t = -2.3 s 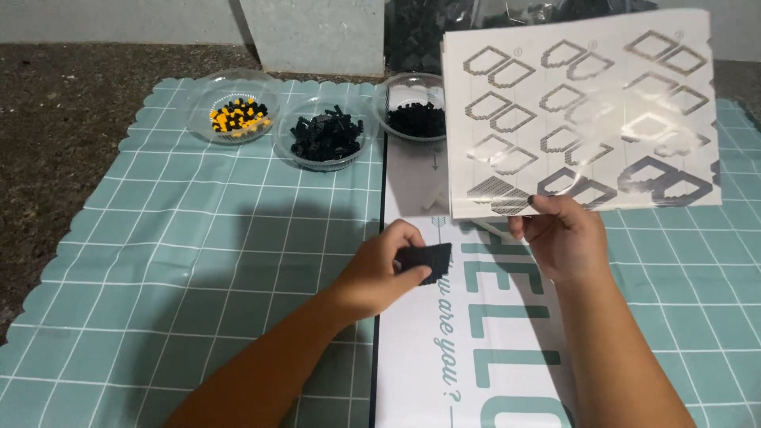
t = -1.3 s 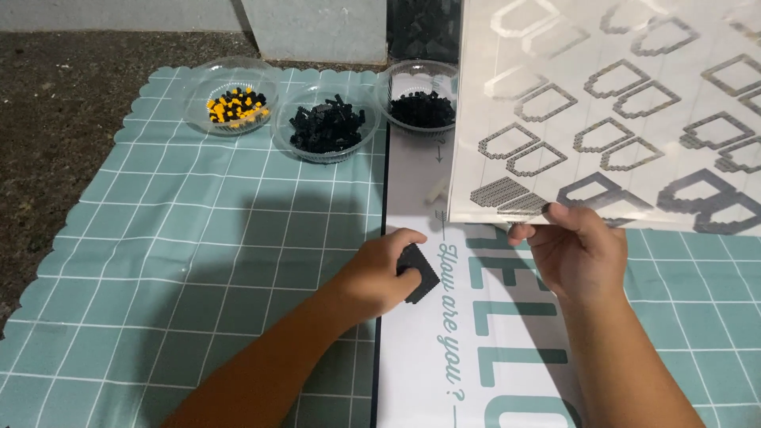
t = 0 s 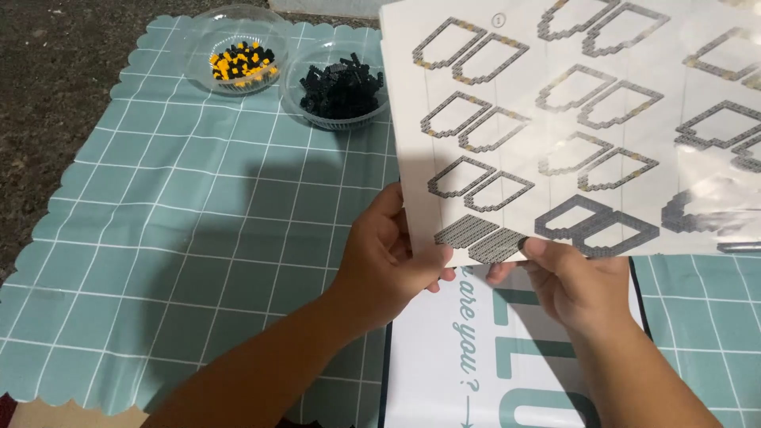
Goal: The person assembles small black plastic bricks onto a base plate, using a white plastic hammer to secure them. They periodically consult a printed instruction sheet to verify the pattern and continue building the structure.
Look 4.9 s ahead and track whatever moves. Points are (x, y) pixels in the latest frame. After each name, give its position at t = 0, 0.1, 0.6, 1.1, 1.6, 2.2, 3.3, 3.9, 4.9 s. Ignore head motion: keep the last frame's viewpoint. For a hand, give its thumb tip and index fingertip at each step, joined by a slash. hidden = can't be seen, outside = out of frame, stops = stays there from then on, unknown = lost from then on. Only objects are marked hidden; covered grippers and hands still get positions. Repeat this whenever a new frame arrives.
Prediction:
left hand: (449, 252)/(443, 199) (451, 254)/(445, 201) (445, 263)/(445, 209) (447, 258)/(443, 204) (440, 255)/(440, 209) (444, 253)/(440, 216) (443, 250)/(440, 212) (448, 249)/(443, 207) (444, 248)/(441, 215)
right hand: (528, 244)/(512, 272) (526, 247)/(515, 268) (514, 258)/(494, 288) (512, 253)/(495, 285) (510, 252)/(497, 288) (505, 255)/(492, 287) (497, 252)/(478, 283) stops

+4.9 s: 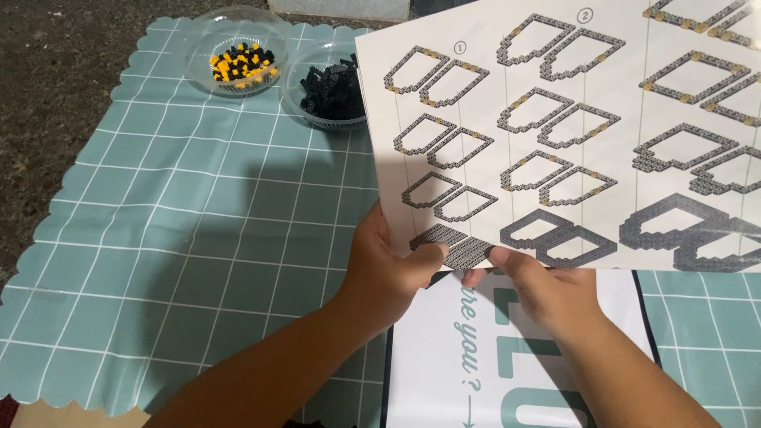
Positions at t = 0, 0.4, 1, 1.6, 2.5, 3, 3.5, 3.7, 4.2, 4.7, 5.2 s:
printed instruction sheet: (566, 136) (566, 136) (562, 139) (561, 139) (559, 142) (555, 141) (552, 147) (550, 151) (598, 121) (610, 114) (667, 164)
left hand: (439, 248)/(436, 216) (441, 249)/(437, 210) (449, 256)/(425, 196) (451, 255)/(426, 199) (447, 255)/(424, 203) (450, 254)/(424, 200) (450, 252)/(416, 199) (447, 248)/(414, 195) (450, 235)/(456, 205) (444, 226)/(458, 202) (439, 279)/(426, 230)
right hand: (493, 252)/(478, 285) (495, 250)/(476, 285) (492, 250)/(477, 286) (489, 249)/(473, 278) (493, 245)/(476, 254) (496, 242)/(479, 240) (493, 234)/(476, 221) (495, 234)/(478, 217) (531, 227)/(515, 199) (541, 225)/(539, 191) unknown

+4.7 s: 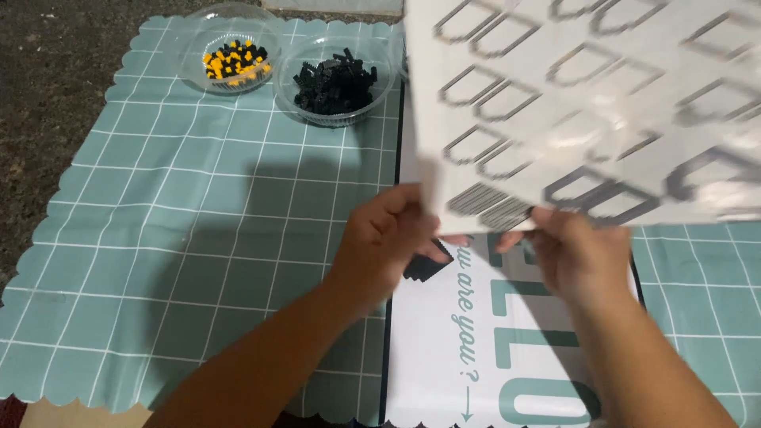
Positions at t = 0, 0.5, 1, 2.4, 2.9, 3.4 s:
printed instruction sheet: (601, 101) (661, 152) (709, 193) stops
black brick base plate: (427, 260) (427, 253) (441, 205) (444, 188) (446, 201) (461, 209)
white plastic hammer: hidden (485, 178) (485, 178) (485, 178) (500, 133) (491, 143)
left hand: (435, 220)/(450, 195) (433, 272)/(420, 223) (428, 217)/(415, 173) (431, 211)/(428, 207) (423, 199)/(424, 199) (452, 261)/(442, 181)

